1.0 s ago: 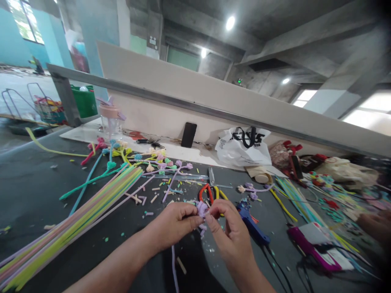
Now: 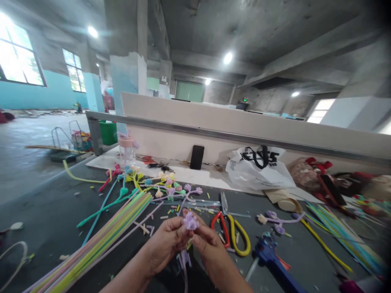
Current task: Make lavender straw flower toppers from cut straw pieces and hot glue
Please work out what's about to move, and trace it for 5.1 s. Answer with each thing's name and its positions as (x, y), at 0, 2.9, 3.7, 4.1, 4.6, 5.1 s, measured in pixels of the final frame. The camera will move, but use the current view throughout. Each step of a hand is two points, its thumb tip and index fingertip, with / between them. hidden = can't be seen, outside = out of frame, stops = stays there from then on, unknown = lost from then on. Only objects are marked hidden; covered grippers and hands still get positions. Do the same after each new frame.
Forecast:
lavender straw flower with long stem: (191, 221) (192, 222) (199, 230) stops
left hand: (190, 227)/(192, 234) (192, 231)/(193, 237) (198, 236)/(198, 241) (198, 239)/(194, 232) (198, 236)/(192, 234) (200, 239)/(194, 234)
right hand: (194, 239)/(187, 223) (202, 233)/(200, 221) (197, 242)/(196, 236) (201, 240)/(199, 233) (197, 240)/(195, 237) (199, 239)/(196, 238)

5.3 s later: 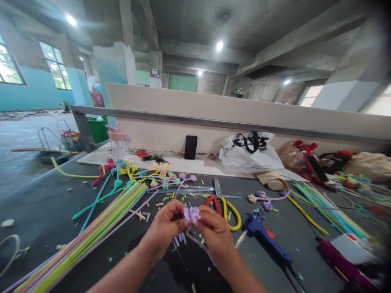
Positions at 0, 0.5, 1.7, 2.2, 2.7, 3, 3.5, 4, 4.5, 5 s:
lavender straw flower with long stem: (192, 214) (193, 210) (186, 208) (186, 206) (183, 202) (190, 212) (200, 225) (200, 225) (199, 224) (194, 213)
left hand: (193, 222)/(186, 216) (194, 216)/(195, 213) (192, 215)/(194, 218) unknown
right hand: (191, 220)/(186, 223) (197, 218)/(191, 218) (196, 222)/(189, 220) (200, 226)/(186, 222) (201, 217)/(193, 213) (196, 227)/(192, 201) (199, 235)/(191, 225) (202, 230)/(196, 231) (200, 231)/(194, 229) (196, 226)/(193, 199)

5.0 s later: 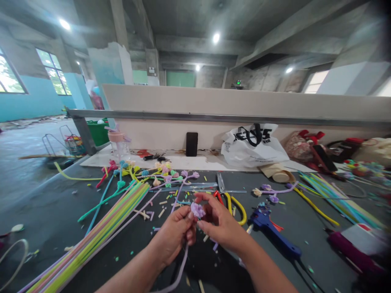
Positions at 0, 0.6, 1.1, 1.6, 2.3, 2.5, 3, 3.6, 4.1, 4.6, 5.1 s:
lavender straw flower with long stem: (197, 210) (201, 213) (203, 217) (203, 222) (200, 228) (200, 230) (207, 245) (204, 245) (201, 244) (201, 244) (195, 215)
left hand: (196, 213)/(196, 221) (201, 218)/(196, 228) (200, 216)/(197, 226) (200, 220)/(198, 230) (197, 228)/(194, 235) (199, 230)/(194, 237) (205, 239)/(194, 253) (203, 240)/(189, 255) (202, 238)/(186, 249) (200, 236)/(188, 250) (190, 216)/(188, 228)
right hand: (200, 223)/(195, 196) (200, 221)/(194, 209) (204, 221)/(199, 219) (206, 227)/(198, 223) (211, 215)/(207, 206) (209, 220)/(206, 219) (207, 239)/(202, 238) (207, 237)/(202, 242) (205, 236)/(200, 238) (208, 237)/(200, 240) (212, 213)/(206, 211)

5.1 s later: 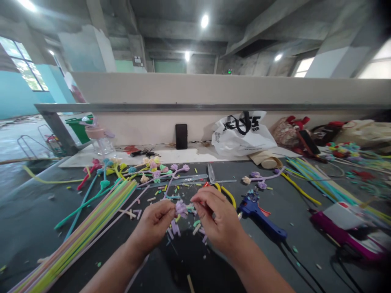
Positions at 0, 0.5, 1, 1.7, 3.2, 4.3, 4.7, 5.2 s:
lavender straw flower with long stem: (181, 208) (180, 210) (178, 208) (178, 208) (187, 227) (187, 224) (188, 225) (183, 212)
left hand: (176, 210)/(174, 223) (179, 213)/(180, 215) (178, 211)/(180, 214) (179, 213)/(180, 215) (186, 224)/(182, 238) (186, 223)/(182, 234) (184, 224)/(182, 233) (183, 214)/(180, 223)
right hand: (197, 205)/(191, 204) (201, 207)/(197, 207) (192, 221)/(182, 212) (191, 218)/(186, 213) (197, 221)/(195, 226) (196, 222)/(194, 227) (198, 222)/(197, 227) (208, 199)/(202, 197)

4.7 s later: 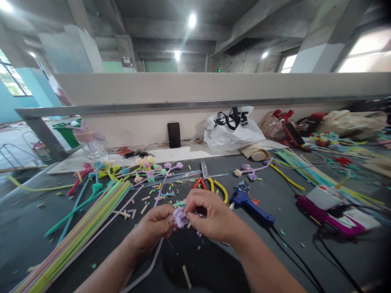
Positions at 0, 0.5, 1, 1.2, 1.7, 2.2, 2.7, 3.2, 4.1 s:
lavender straw flower with long stem: (180, 217) (176, 206) (169, 221) (171, 211) (174, 206) (172, 197) (175, 198) (176, 200) (174, 198)
left hand: (176, 217)/(176, 226) (175, 208)/(173, 217) (174, 225)/(166, 230) (171, 215)/(168, 221) (173, 209)/(172, 217) (174, 200)/(169, 211) (175, 201)/(172, 213) (176, 203)/(176, 213) (172, 202)/(174, 213)
right hand: (190, 214)/(188, 219) (198, 191)/(192, 190) (190, 202)/(183, 203) (189, 206)/(183, 208) (182, 208)/(181, 213) (184, 201)/(182, 203) (182, 200)/(181, 204) (183, 200)/(181, 205) (184, 197)/(179, 194)

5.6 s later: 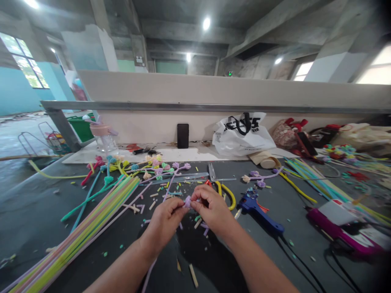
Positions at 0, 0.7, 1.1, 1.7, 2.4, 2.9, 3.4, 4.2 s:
lavender straw flower with long stem: (188, 201) (189, 205) (185, 208) (191, 207) (190, 209) (191, 213) (194, 209) (195, 207)
left hand: (186, 208)/(185, 214) (189, 204)/(184, 214) (183, 209)/(181, 213) (185, 209)/(185, 213) (184, 200)/(188, 217) (190, 213)/(186, 226) (193, 210)/(187, 223) (193, 214)/(188, 226)
right hand: (193, 203)/(191, 204) (193, 205)/(192, 207) (206, 188)/(204, 188) (187, 222)/(185, 201) (192, 212)/(188, 210) (193, 216)/(189, 215) (196, 213)/(192, 212) (196, 215)/(191, 206)

